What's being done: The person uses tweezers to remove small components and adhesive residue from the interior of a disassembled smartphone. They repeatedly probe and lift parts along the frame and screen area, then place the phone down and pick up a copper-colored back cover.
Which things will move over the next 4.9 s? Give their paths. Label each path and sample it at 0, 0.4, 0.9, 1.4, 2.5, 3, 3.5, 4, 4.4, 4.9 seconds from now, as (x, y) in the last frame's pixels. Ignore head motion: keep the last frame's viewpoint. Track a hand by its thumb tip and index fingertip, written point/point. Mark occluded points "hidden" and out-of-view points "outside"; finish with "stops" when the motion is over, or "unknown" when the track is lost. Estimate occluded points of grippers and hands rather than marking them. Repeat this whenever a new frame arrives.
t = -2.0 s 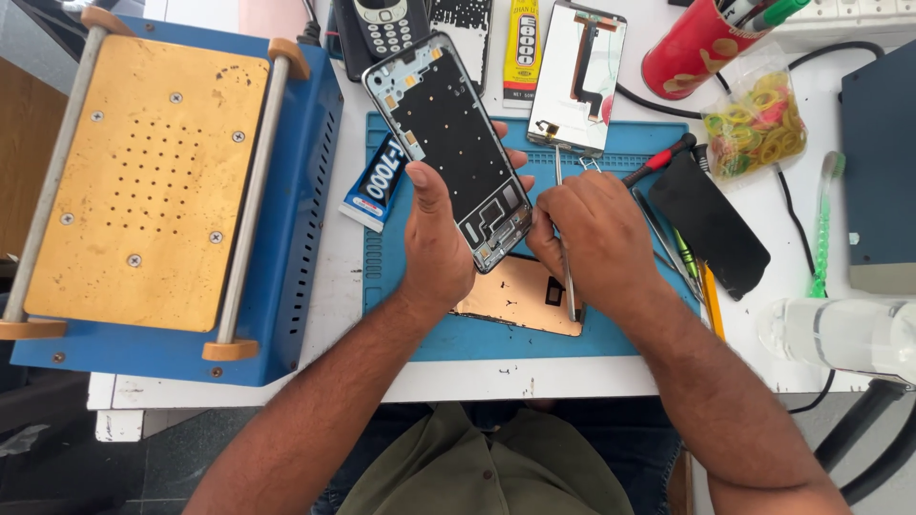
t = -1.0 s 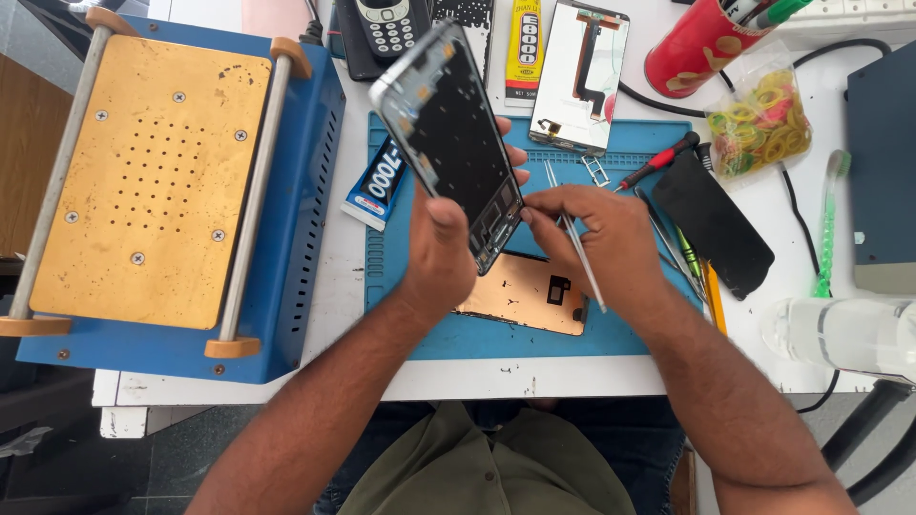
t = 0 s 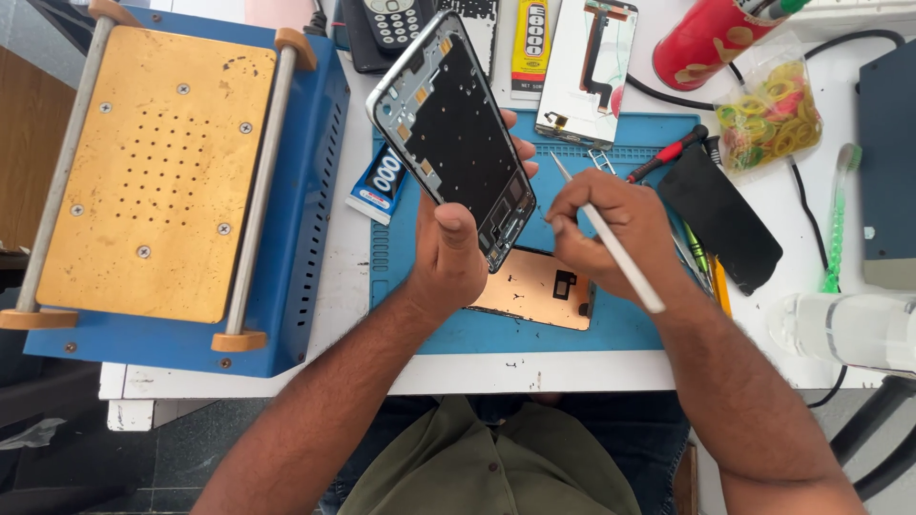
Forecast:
disassembled smartphone frame: (455, 142) (462, 140) (460, 132) (468, 141) (428, 131) (425, 128) (438, 133) (445, 134) (450, 133) (455, 131)
metal tweezers: (610, 237) (655, 242) (643, 208) (590, 229) (665, 220) (646, 231) (669, 213) (661, 209) (662, 213) (655, 222)
left hand: (451, 217)/(494, 130) (463, 219)/(504, 132) (410, 159)/(503, 116) (407, 139)/(502, 114) (405, 212)/(472, 109) (398, 198)/(485, 113) (410, 210)/(498, 121) (421, 211)/(507, 122) (426, 211)/(508, 126) (431, 212)/(514, 129)
right hand: (559, 227)/(562, 224) (596, 240)/(599, 238) (587, 197)/(595, 177) (566, 225)/(563, 219) (631, 201)/(610, 144) (573, 226)/(582, 205) (586, 220)/(589, 197) (581, 210)/(581, 194) (581, 215)/(585, 198) (571, 214)/(580, 201)

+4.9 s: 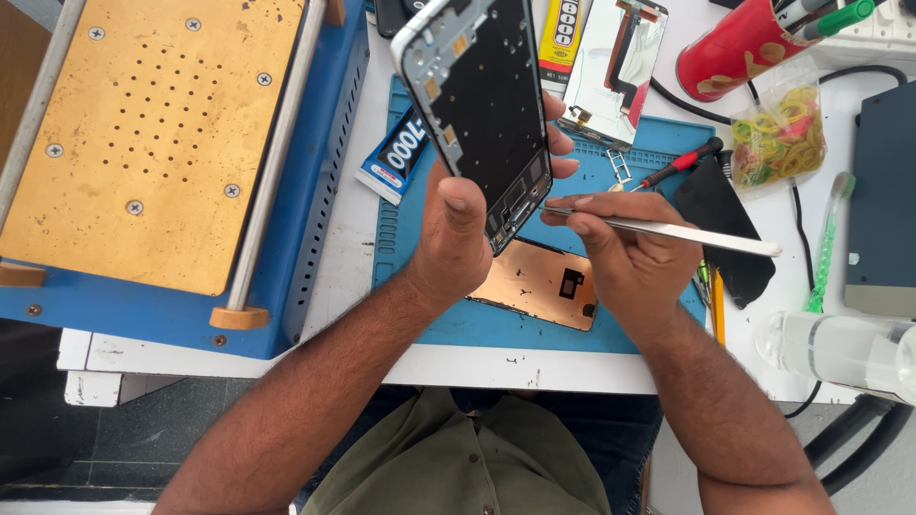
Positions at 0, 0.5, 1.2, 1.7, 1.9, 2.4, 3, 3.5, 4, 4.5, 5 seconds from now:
disassembled smartphone frame: (481, 114) (474, 114) (478, 116) (474, 105) (472, 118) (471, 126) (504, 168) (575, 266) (558, 268) (550, 269) (548, 272)
metal tweezers: (664, 230) (645, 221) (633, 182) (612, 211) (646, 192) (626, 221) (629, 143) (672, 157) (792, 233) (673, 249) (663, 258)
left hand: (452, 198)/(537, 120) (446, 188)/(528, 128) (458, 217)/(528, 134) (459, 208)/(521, 122) (452, 206)/(524, 129) (449, 208)/(529, 130) (569, 275)/(534, 111) (532, 172)/(573, 163) (525, 184)/(608, 179) (516, 189)/(605, 236) (516, 188)/(600, 223)
right hand: (581, 214)/(591, 201) (567, 199)/(572, 192) (566, 190)/(560, 197) (537, 221)/(538, 223) (569, 185)/(571, 189) (562, 188)/(567, 184) (579, 168)/(565, 171) (616, 152)/(605, 151) (791, 209)/(715, 172) (603, 230)/(636, 215) (592, 220)/(634, 218)

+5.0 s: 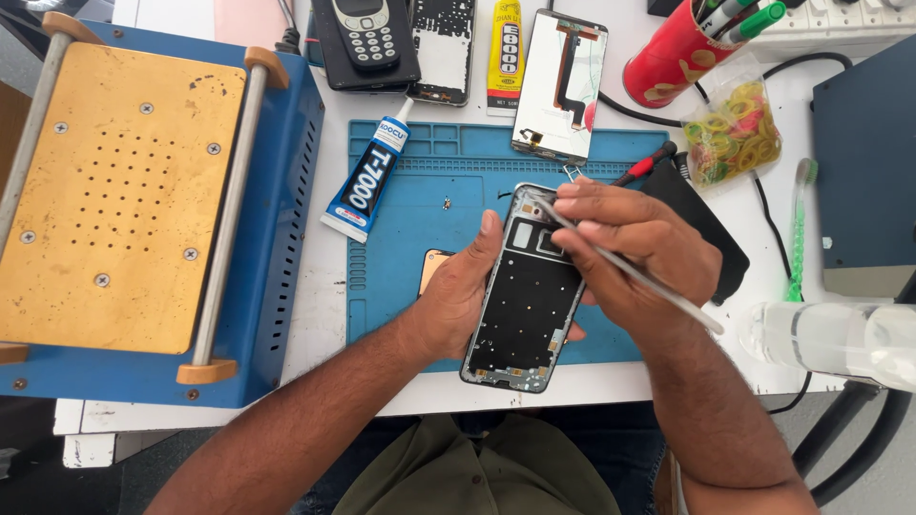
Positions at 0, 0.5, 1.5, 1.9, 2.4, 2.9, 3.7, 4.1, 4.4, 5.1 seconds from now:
disassembled smartphone frame: (527, 288) (525, 294) (521, 284) (521, 280) (520, 288) (523, 301) (527, 302) (524, 302) (522, 305) (512, 305)
metal tweezers: (627, 265) (642, 237) (671, 230) (653, 226) (637, 238) (631, 262) (646, 261) (640, 268) (644, 269) (618, 277)
left hand: (484, 210)/(572, 234) (477, 200)/(547, 166) (467, 192)/(538, 163) (468, 188)/(538, 161) (487, 198)/(551, 170) (502, 223)/(575, 249) (509, 228)/(576, 230) (502, 226)/(549, 185) (492, 228)/(538, 182) (491, 232)/(555, 221)
right hand: (555, 234)/(593, 228) (578, 209)/(601, 207) (605, 196)/(627, 193) (589, 200)/(611, 192) (569, 208)/(594, 209) (561, 232)/(591, 230) (573, 227)/(599, 227) (572, 221)/(598, 228) (574, 220)/(594, 230) (541, 247)/(572, 242)

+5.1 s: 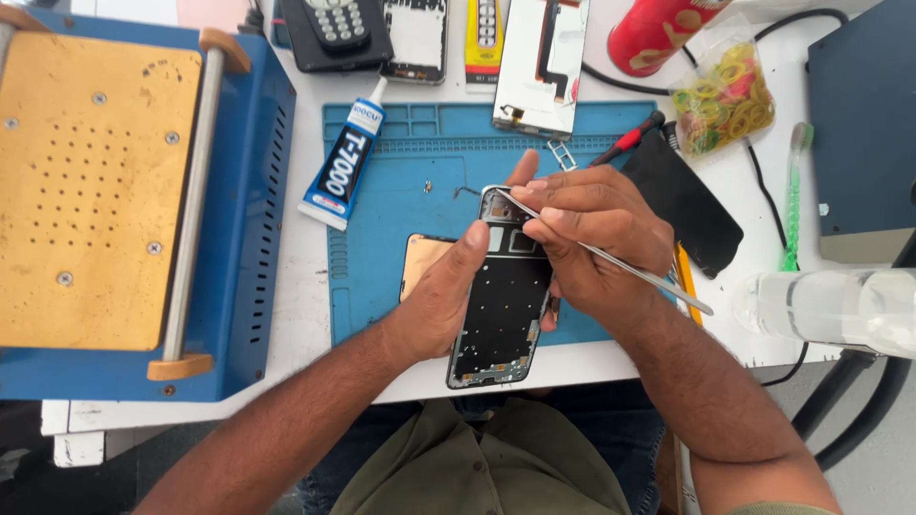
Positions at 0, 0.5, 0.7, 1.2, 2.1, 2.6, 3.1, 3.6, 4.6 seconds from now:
disassembled smartphone frame: (502, 288) (503, 277) (497, 276) (504, 277) (499, 256) (492, 246) (486, 232) (487, 232) (489, 249)
metal tweezers: (605, 253) (642, 255) (657, 251) (657, 206) (642, 191) (622, 192) (595, 215) (582, 221) (565, 244)
left hand: (476, 214)/(544, 200) (456, 209)/(509, 145) (448, 212)/(492, 141) (449, 211)/(516, 143) (452, 186)/(516, 134) (451, 188)/(514, 140) (477, 204)/(483, 127) (483, 208)/(490, 127) (480, 208)/(496, 146)
right hand: (526, 226)/(558, 220) (565, 195)/(586, 199) (585, 193)/(612, 189) (623, 183)/(590, 163) (603, 140)/(579, 152) (582, 150)/(553, 136) (545, 177)/(554, 159) (532, 185)/(544, 165) (519, 186)/(527, 188)

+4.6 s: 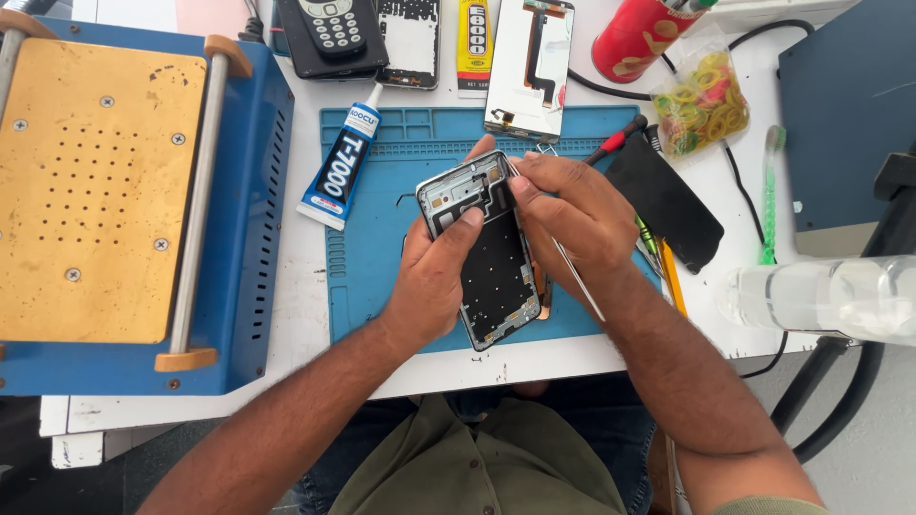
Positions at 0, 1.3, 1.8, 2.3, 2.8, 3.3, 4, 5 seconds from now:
disassembled smartphone frame: (482, 249) (492, 260) (489, 250) (492, 256) (486, 270) (493, 267) (484, 261) (499, 264)
metal tweezers: (555, 242) (630, 213) (607, 230) (582, 243) (618, 236) (643, 209) (638, 185) (569, 228)
left hand: (473, 209)/(487, 149) (487, 214)/(517, 144) (484, 207)/(510, 142) (489, 213)/(511, 153) (484, 227)/(523, 159) (495, 229)/(534, 159) (483, 224)/(523, 151) (513, 246)/(500, 146)
right hand: (510, 187)/(518, 189) (571, 177)/(587, 161) (544, 187)/(565, 178) (529, 188)/(542, 188) (546, 201)/(565, 201) (572, 209)/(589, 187) (598, 213)/(584, 188) (525, 182)/(526, 155)

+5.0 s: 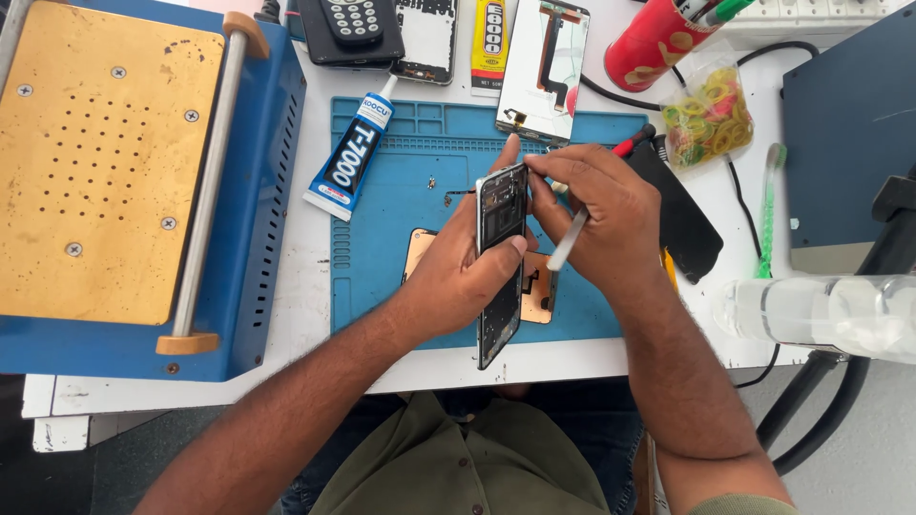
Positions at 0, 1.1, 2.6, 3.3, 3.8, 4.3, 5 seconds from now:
disassembled smartphone frame: (501, 265) (499, 263) (488, 258) (488, 222) (490, 215) (477, 184) (475, 184)
metal tweezers: (572, 232) (565, 230) (667, 204) (686, 228) (661, 229) (594, 269) (586, 309)
left hand: (517, 247)/(508, 146) (517, 226)/(511, 147) (422, 172)/(541, 171) (411, 141)/(519, 121) (411, 138)/(515, 119) (389, 132)/(492, 115) (382, 137)/(493, 114)
right hand: (531, 184)/(535, 158) (536, 186)/(549, 181) (633, 127)/(636, 124) (696, 177)/(617, 157) (628, 218)/(610, 198) (521, 304)/(510, 283) (483, 315)/(502, 311)

